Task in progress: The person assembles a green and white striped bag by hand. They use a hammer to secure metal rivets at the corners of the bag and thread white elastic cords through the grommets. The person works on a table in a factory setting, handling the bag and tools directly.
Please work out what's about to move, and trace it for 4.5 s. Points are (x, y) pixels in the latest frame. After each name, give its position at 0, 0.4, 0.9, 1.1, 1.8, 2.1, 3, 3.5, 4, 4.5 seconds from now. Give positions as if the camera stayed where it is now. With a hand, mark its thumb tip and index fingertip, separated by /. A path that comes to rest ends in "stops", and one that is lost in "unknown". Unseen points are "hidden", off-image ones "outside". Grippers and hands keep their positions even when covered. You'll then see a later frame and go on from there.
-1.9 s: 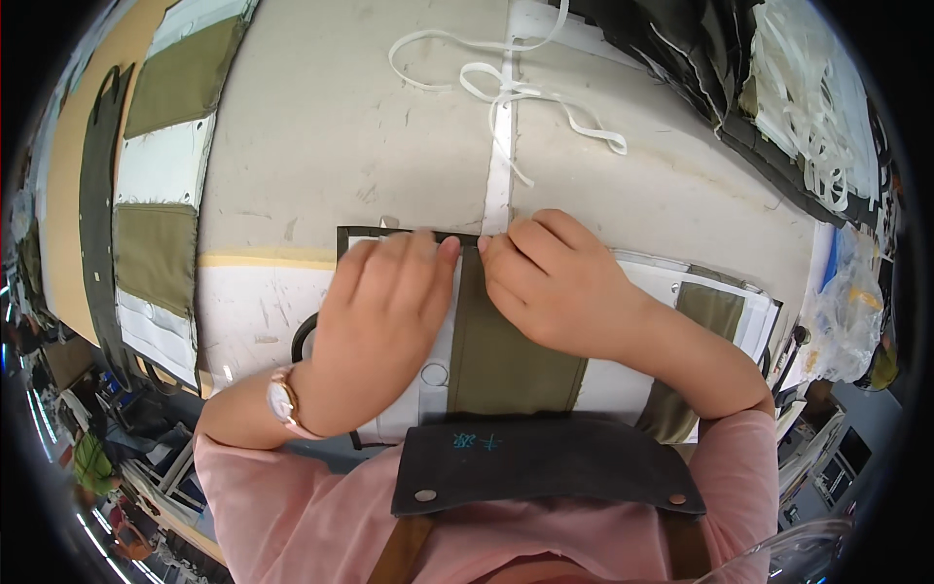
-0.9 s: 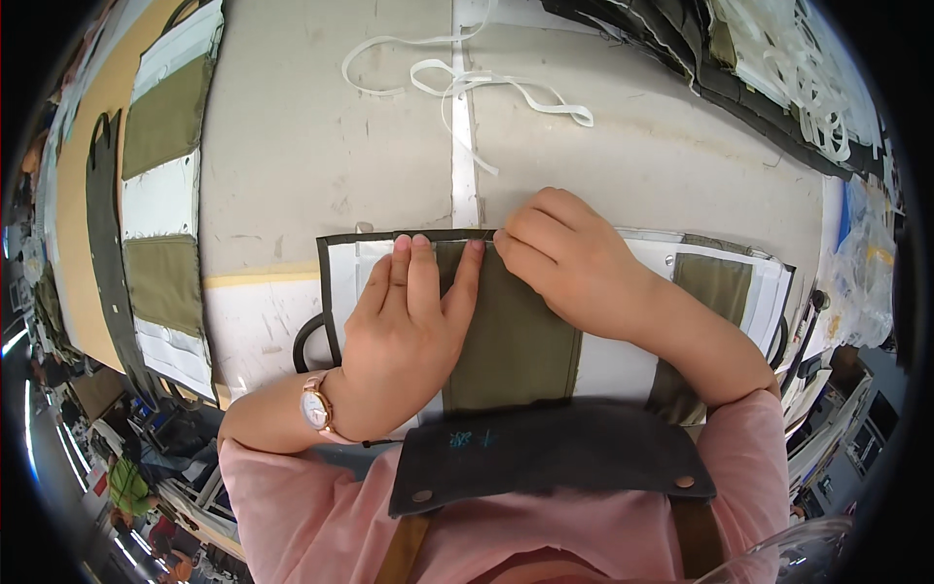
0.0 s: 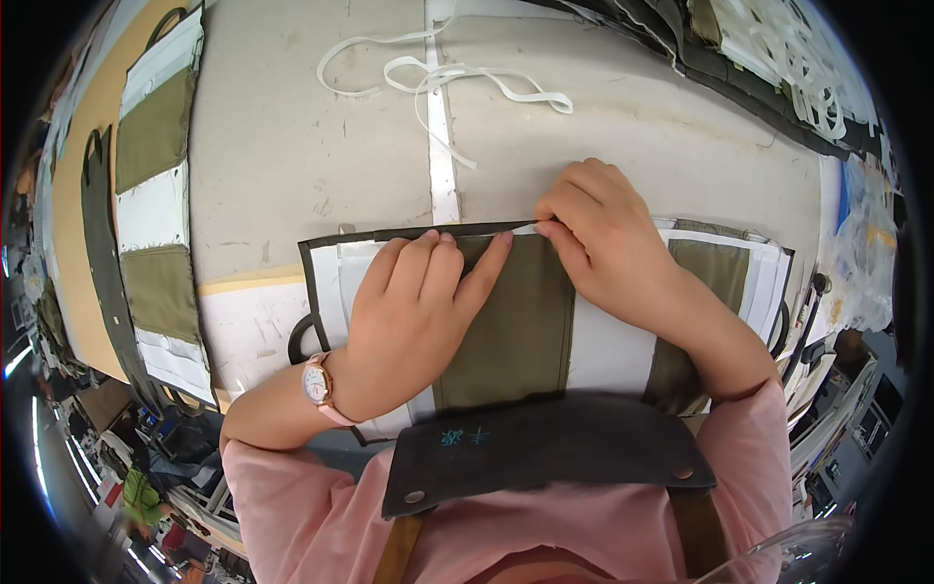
green and white striped bag panel: (610, 321) (611, 322) (615, 323) (615, 323) (612, 325) (612, 323) (610, 323) (585, 316) (563, 311) (584, 333)
left hand: (444, 287)/(507, 237) (446, 288)/(510, 234) (441, 286)/(498, 234) (441, 288)/(484, 233) (515, 284)/(544, 237) (512, 287)/(533, 233) (518, 273)/(530, 221) (509, 260)/(530, 220) (515, 248)/(527, 199) (568, 257)/(578, 214)
right hand: (552, 227)/(554, 225) (554, 245)/(543, 235) (558, 270)/(556, 257) (552, 266)/(550, 254) (562, 233)/(564, 224) (576, 258)/(568, 241) (582, 241)/(568, 222) (555, 240)/(552, 223) (591, 214)/(576, 200) (594, 247)/(591, 239)

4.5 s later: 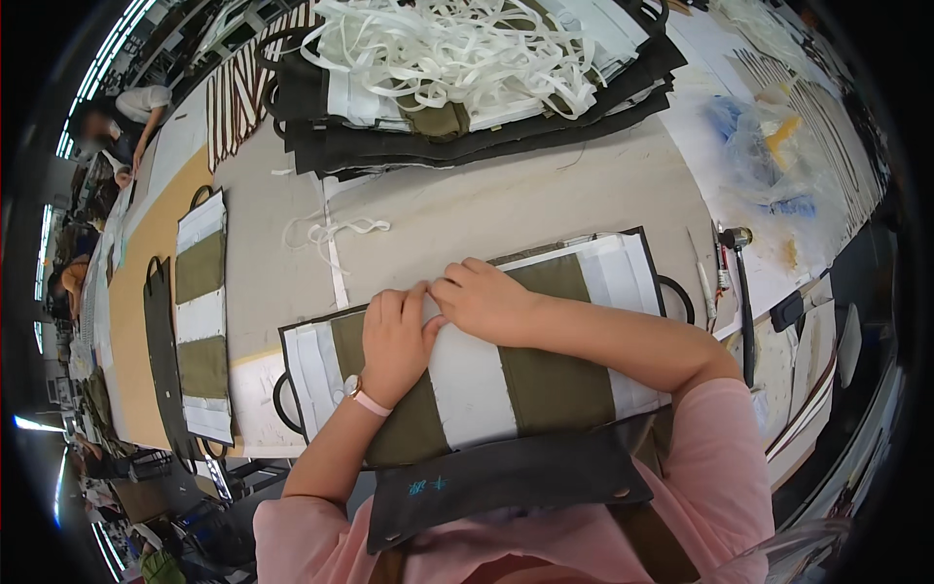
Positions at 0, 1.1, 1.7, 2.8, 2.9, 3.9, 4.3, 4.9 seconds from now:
green and white striped bag panel: (467, 371) (448, 375) stops
left hand: (434, 316)/(424, 284) (441, 314)/(429, 281) (457, 333)/(445, 294) (482, 323)/(472, 285) (481, 320)/(471, 284) (489, 303)/(475, 280) (484, 324)/(486, 291) (484, 327)/(489, 290)
right hand: (457, 306)/(453, 301) (470, 291)/(466, 291) (480, 297)/(459, 288) (502, 289)/(485, 273) (503, 280)/(487, 263) (531, 290)/(523, 278) (529, 292)/(521, 282) (545, 281)/(548, 279)

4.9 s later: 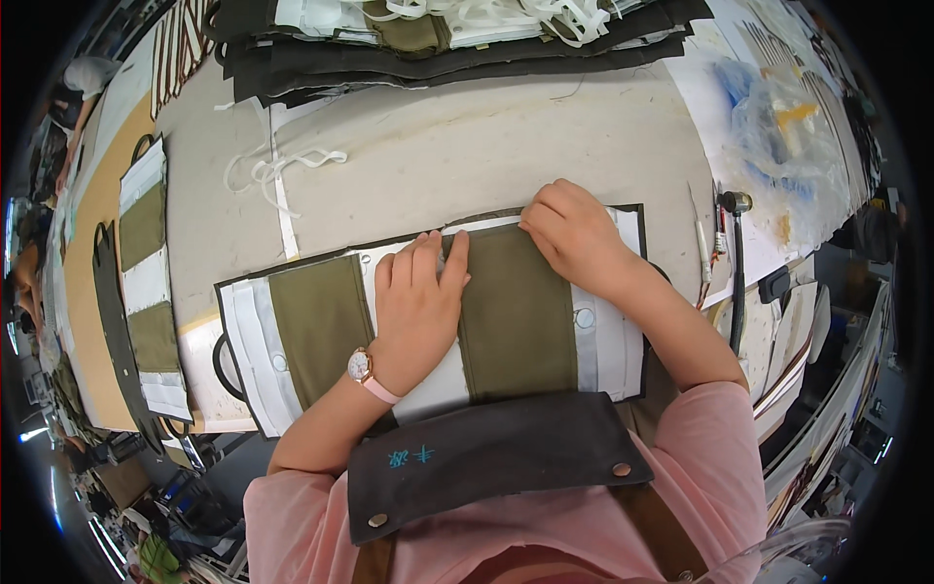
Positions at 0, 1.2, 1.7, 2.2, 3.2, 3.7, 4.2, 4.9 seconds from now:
green and white striped bag panel: (417, 327) (415, 324) (418, 326) (421, 322) (424, 317) (421, 313) stops
left hand: (458, 276)/(464, 235) (448, 262)/(448, 233) (469, 273)/(472, 236) (463, 273)/(487, 231) (514, 276)/(525, 226) (509, 288)/(509, 232) (484, 272)/(490, 230) (526, 277)/(549, 229)
right hand: (529, 226)/(533, 224) (502, 253)/(486, 241) (505, 230)/(494, 222) (525, 235)/(517, 231) (557, 224)/(543, 212) (557, 242)/(542, 224) (556, 253)/(528, 228) (565, 223)/(555, 211)

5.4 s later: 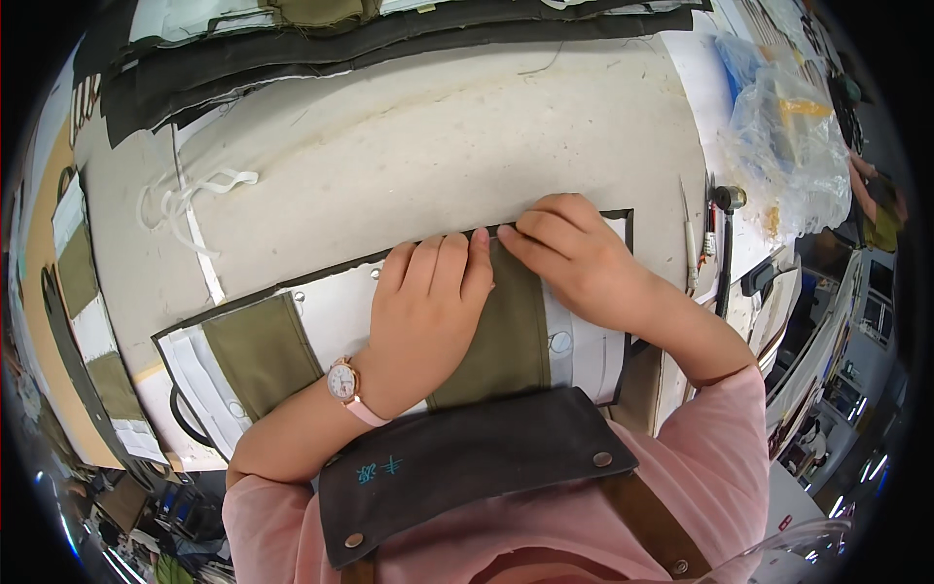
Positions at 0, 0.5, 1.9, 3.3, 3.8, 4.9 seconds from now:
green and white striped bag panel: (365, 347) (366, 347) (370, 350) (353, 340) (362, 366) (385, 360)
black-handled hammer: (727, 251) (727, 251) (727, 251) (727, 267) (723, 264) (689, 251)
left hand: (474, 288)/(483, 237) (480, 302)/(509, 249) (513, 278)/(560, 227) (396, 263)/(416, 215) (382, 288)/(396, 242) (410, 304)/(419, 255)
right hand: (538, 269)/(515, 240) (547, 241)/(531, 219) (603, 245)/(593, 219) (670, 221)/(677, 207) (649, 214)/(663, 211) (666, 237)/(668, 240)

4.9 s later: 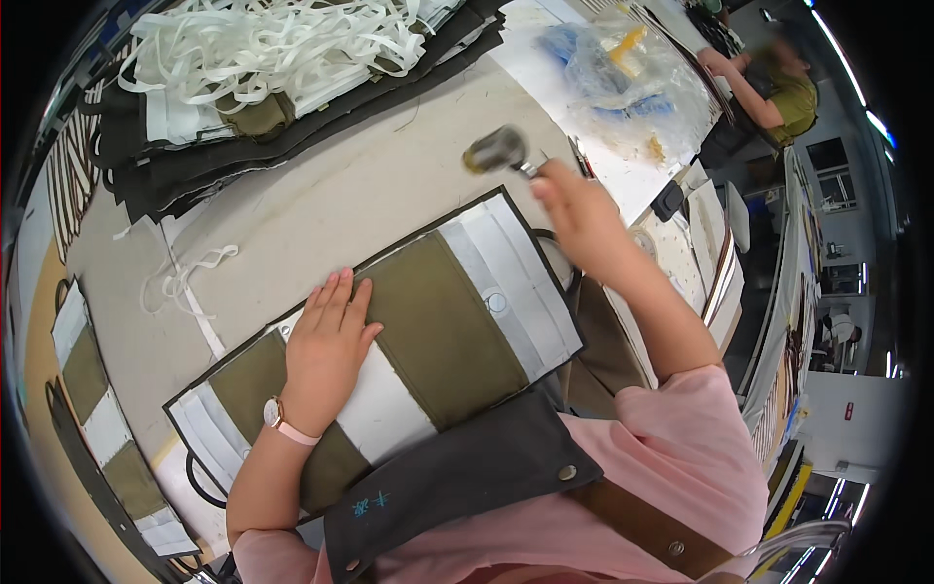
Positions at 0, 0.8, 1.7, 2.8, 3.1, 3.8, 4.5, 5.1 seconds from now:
green and white striped bag panel: (365, 377) (359, 387) (363, 379) (364, 373) (366, 374) (354, 375) (349, 377) (346, 382)
black-handled hammer: (552, 187) (540, 221) (523, 209) (396, 248) (429, 253) (288, 287) (290, 298) (219, 354)
left hand: (372, 327)/(365, 282) (360, 328)/(353, 286) (374, 325)/(367, 284) (384, 347)/(371, 325) (384, 357)/(370, 336) (306, 398)/(296, 369) (300, 413)/(284, 383) (297, 413)/(282, 395)
right hand: (529, 187)/(541, 193) (498, 221)/(520, 227) (495, 203)/(525, 208) (388, 257)/(429, 245) (411, 253)/(447, 244) (294, 285)/(334, 272) (300, 303)/(329, 282) (225, 370)/(247, 342)

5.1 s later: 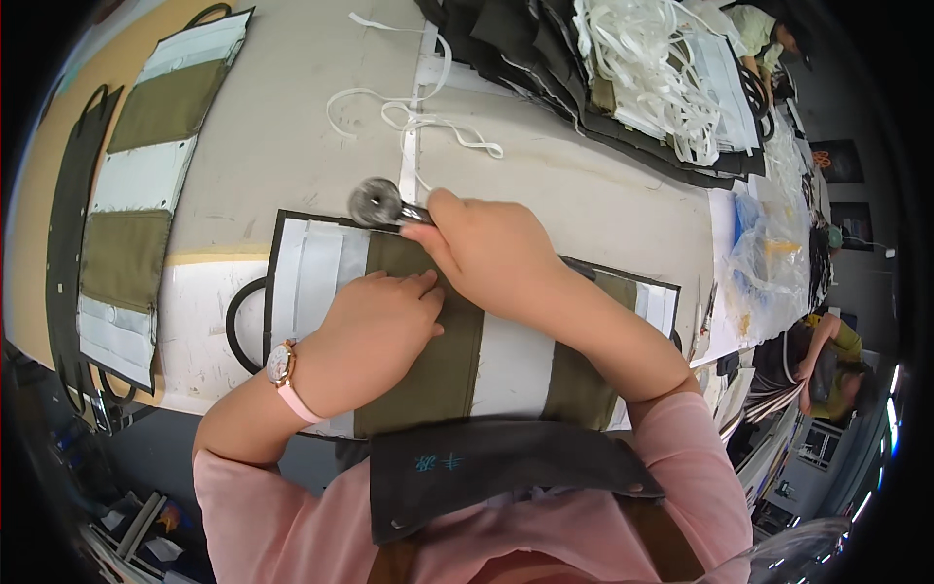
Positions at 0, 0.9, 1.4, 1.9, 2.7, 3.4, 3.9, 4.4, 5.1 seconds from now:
green and white striped bag panel: (517, 339) (411, 290) (322, 269) (815, 426) (550, 322) (547, 334) (549, 320) (523, 318) (523, 317)
black-handled hammer: (438, 222) (688, 302) (698, 299) stops
left hand: (432, 332)/(429, 304) (221, 248)/(208, 209) (118, 319)/(69, 159) unknown
right hand: (404, 238)/(445, 233) (678, 290)/(684, 271) (639, 280)/(648, 264) (645, 281)/(645, 275) (636, 278)/(612, 264) (683, 325)/(686, 296) (693, 314)/(688, 295) (594, 276)/(636, 239) (624, 273)/(657, 244)

